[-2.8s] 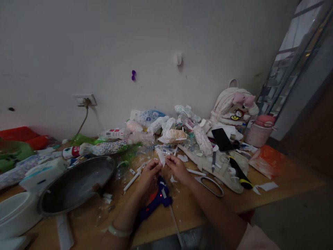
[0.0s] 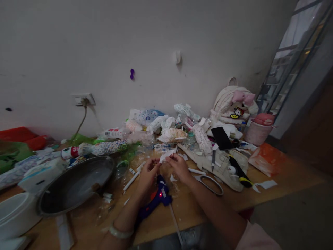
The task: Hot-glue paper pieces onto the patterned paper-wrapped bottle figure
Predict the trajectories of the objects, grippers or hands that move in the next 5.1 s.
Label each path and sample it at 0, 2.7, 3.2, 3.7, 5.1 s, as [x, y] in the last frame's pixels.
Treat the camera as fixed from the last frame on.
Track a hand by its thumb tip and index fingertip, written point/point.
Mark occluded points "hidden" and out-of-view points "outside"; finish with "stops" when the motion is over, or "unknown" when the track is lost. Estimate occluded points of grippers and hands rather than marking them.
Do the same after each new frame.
small white paper piece: [166, 156] hidden hidden hidden [156, 155]
wooden-handled brush: [98, 190] [109, 160] [107, 154] [105, 147] [175, 155]
right hand: [165, 158]/[167, 160] [109, 149]/[114, 148] unknown

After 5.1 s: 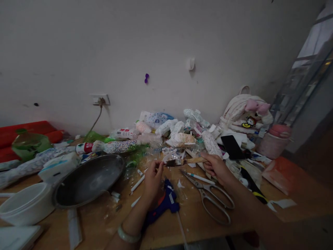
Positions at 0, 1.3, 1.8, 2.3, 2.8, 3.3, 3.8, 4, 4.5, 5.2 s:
small white paper piece: [165, 159] [166, 156] [165, 155] [164, 153] [163, 154] [170, 157] [171, 160] [172, 160] stops
wooden-handled brush: [186, 161] [188, 162] [151, 172] [111, 183] stops

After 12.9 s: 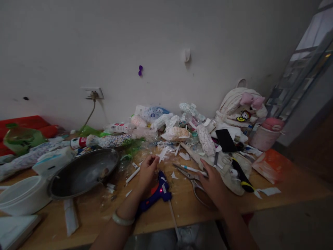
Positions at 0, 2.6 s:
small white paper piece: [163, 153] [184, 186]
left hand: [160, 157]/[158, 161] [174, 180]/[178, 183]
right hand: [200, 172]/[198, 162] [188, 171]/[196, 171]

